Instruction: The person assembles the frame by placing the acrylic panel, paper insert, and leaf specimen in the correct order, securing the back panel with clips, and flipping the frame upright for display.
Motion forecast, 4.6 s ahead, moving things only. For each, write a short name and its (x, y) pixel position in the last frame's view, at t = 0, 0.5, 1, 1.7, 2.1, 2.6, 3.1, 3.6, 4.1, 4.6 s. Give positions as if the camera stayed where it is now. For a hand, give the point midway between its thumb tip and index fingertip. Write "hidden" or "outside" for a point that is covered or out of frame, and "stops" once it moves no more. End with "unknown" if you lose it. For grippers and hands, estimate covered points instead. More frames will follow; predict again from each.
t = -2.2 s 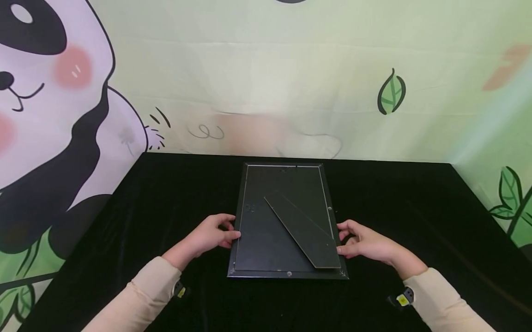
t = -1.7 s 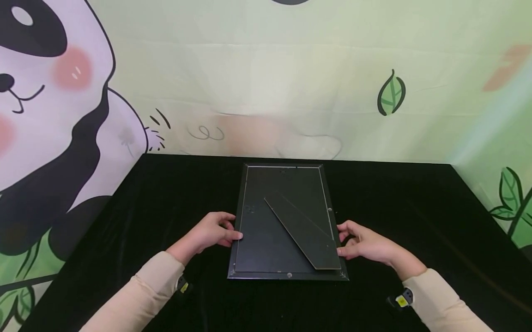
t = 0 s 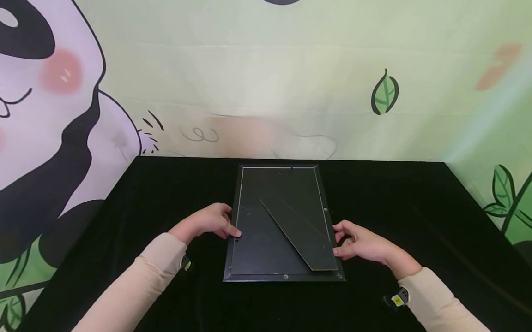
left hand: (236, 217) (239, 191) (242, 181) (243, 182) (243, 182) (240, 180) (240, 212) (240, 247) stops
right hand: (323, 235) (324, 235) (325, 235) (325, 235) (325, 235) (325, 234) (324, 234) (324, 234) (324, 234) (319, 210)

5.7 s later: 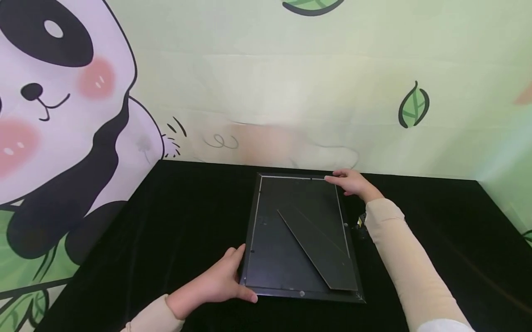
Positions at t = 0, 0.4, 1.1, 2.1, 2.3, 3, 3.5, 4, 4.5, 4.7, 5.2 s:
left hand: (252, 259) (252, 260) (251, 261) (251, 261) (251, 261) (250, 259) (250, 234) (251, 218) (254, 223) (256, 224) (253, 219)
right hand: (322, 175) (319, 177) (315, 174) (314, 177) (314, 178) (314, 179) (323, 177) (332, 208) (334, 226) (334, 225) (335, 221)

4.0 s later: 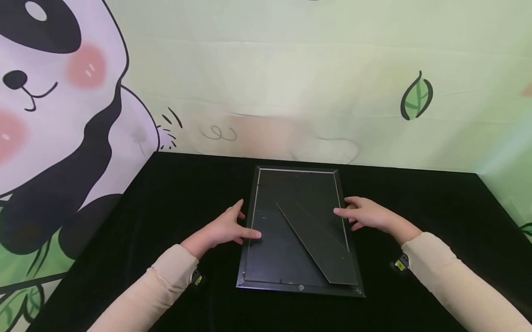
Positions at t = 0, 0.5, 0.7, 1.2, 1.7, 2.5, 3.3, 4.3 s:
black picture frame with leaf specimens: (299, 227) (299, 227) (299, 227) (299, 224) (301, 206) (299, 153) (299, 135) (301, 140)
left hand: (249, 212) (253, 217) (254, 219) (252, 213) (248, 201) (248, 160) (246, 151) (249, 158)
right hand: (331, 202) (333, 220) (333, 219) (334, 216) (340, 199) (341, 156) (340, 141) (340, 144)

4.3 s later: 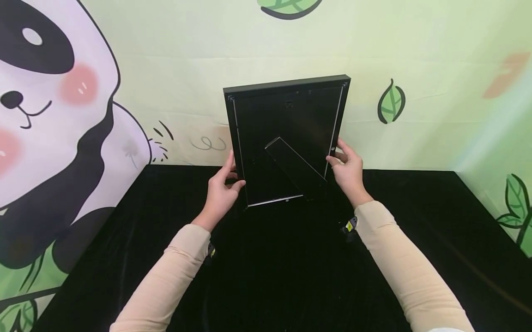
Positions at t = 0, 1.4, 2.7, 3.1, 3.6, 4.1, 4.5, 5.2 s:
black picture frame with leaf specimens: (287, 146) (289, 148) (292, 151) (293, 154) (296, 158) (299, 164) (302, 167) (303, 170)
left hand: (238, 164) (234, 139) (236, 147) (238, 153) (240, 162) (242, 171) (244, 176) (245, 181)
right hand: (324, 148) (335, 141) (298, 164) (297, 171) (300, 182) (302, 193) (303, 200) (304, 205)

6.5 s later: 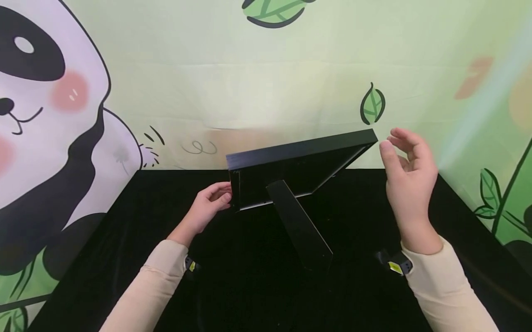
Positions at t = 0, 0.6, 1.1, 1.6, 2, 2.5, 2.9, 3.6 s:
black picture frame with leaf specimens: (291, 171) (291, 170) (292, 170) (295, 170) (299, 171) (301, 175) (304, 183) hidden
left hand: (232, 187) (235, 193) (236, 192) (236, 203) (241, 210) (247, 221) (257, 231) unknown
right hand: (374, 139) (360, 138) (358, 136) (357, 131) (355, 125) (348, 119) (343, 116) unknown

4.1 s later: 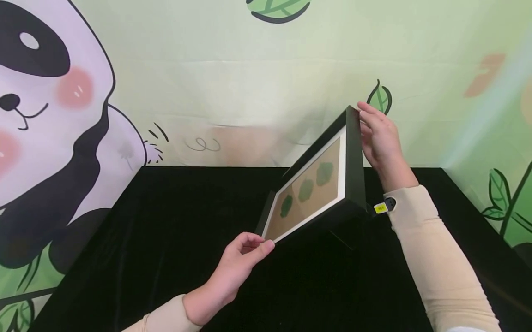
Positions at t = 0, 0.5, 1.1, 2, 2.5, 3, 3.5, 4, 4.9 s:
black picture frame with leaf specimens: (309, 189) (309, 191) (309, 191) (309, 191) (309, 190) (308, 190) (303, 188) (300, 185) (299, 184)
left hand: (266, 235) (253, 193) (267, 166) (285, 171) (285, 171) (283, 172) (271, 172) (258, 174) (240, 187)
right hand: (346, 111) (372, 124) (374, 169) (348, 196) (341, 196) (345, 192) (351, 180) (357, 164) (357, 135)

